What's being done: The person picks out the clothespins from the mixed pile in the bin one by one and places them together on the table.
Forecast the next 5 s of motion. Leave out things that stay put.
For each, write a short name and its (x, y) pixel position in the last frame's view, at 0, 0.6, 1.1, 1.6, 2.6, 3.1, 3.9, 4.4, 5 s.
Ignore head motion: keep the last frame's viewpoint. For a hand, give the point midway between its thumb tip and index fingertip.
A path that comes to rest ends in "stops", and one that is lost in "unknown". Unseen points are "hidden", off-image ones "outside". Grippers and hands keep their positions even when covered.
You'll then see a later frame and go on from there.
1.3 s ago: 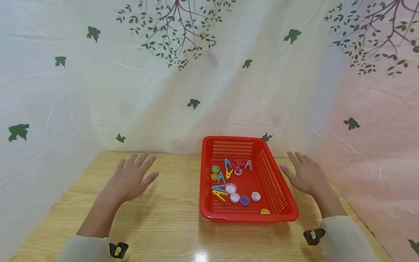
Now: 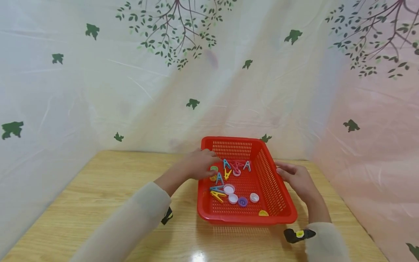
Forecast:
yellow clothespin: (218, 196) (218, 196) (218, 196) (221, 197) (231, 193) (234, 193) (230, 192) (230, 195) (232, 191)
light blue clothespin: (217, 189) (217, 189) (217, 189) (222, 188) (231, 186) (233, 186) (236, 190) (236, 189) (239, 191)
left hand: (220, 169) (224, 188) (221, 193) (223, 196) (233, 190) (234, 191) (235, 193) (234, 189) (234, 193)

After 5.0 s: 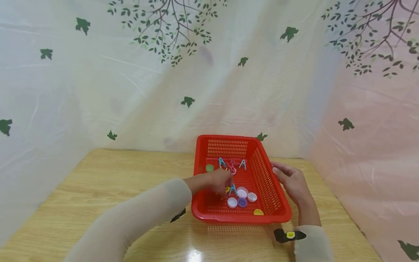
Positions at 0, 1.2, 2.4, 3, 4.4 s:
yellow clothespin: (227, 190) (229, 183) (220, 158) (184, 147) (119, 156)
left hand: (229, 192) (227, 187) (222, 162) (186, 150) (122, 157)

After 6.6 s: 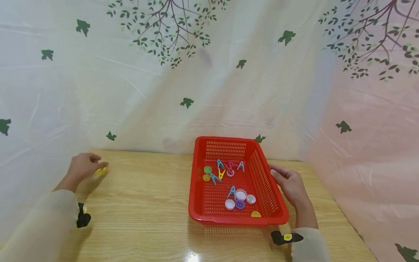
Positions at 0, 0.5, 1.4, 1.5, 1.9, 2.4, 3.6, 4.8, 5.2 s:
light blue clothespin: (215, 179) (215, 179) (215, 179) (215, 179) (215, 179) (215, 179) (215, 179) (220, 181) (223, 184)
yellow clothespin: (221, 174) (221, 174) (221, 174) (221, 174) (221, 174) (221, 174) (221, 174) (222, 178) (231, 183)
left hand: (104, 162) (122, 148) (168, 138) (174, 138) (193, 142) (214, 158) (222, 177) (222, 186) (227, 191)

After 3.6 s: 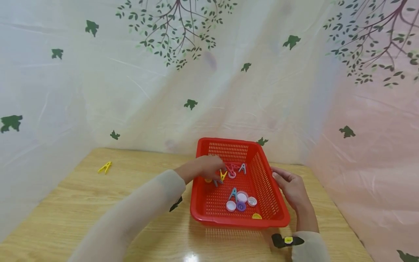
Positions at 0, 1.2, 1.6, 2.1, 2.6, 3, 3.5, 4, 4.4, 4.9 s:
light blue clothespin: (216, 182) (222, 182) (225, 185) (228, 184) (227, 186) (228, 186) (229, 185) (231, 180) (230, 174) (220, 167)
yellow clothespin: (223, 175) (225, 179) (234, 185) stops
left hand: (224, 179) (224, 187) (229, 192) (232, 188) (231, 189) (230, 189) (229, 189) (233, 184) (231, 179) (219, 171)

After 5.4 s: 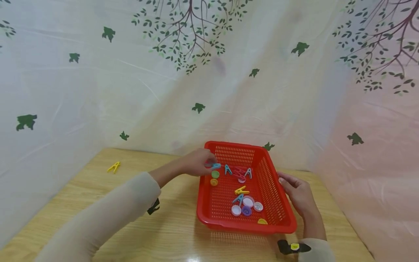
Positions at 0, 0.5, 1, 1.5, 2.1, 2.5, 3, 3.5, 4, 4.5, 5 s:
light blue clothespin: (215, 167) (198, 165) (180, 163) (158, 162) (135, 161) (133, 162) (127, 165) stops
left hand: (214, 169) (199, 169) (181, 165) (160, 165) (138, 163) (135, 165) (129, 167) stops

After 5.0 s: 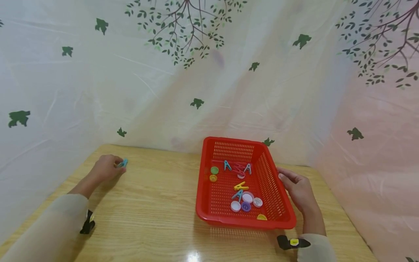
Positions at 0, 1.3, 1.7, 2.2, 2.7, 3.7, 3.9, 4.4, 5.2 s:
left hand: (125, 165) (171, 150) (192, 152) (217, 162) (237, 179) (242, 203) (242, 204) (237, 200) (237, 194)

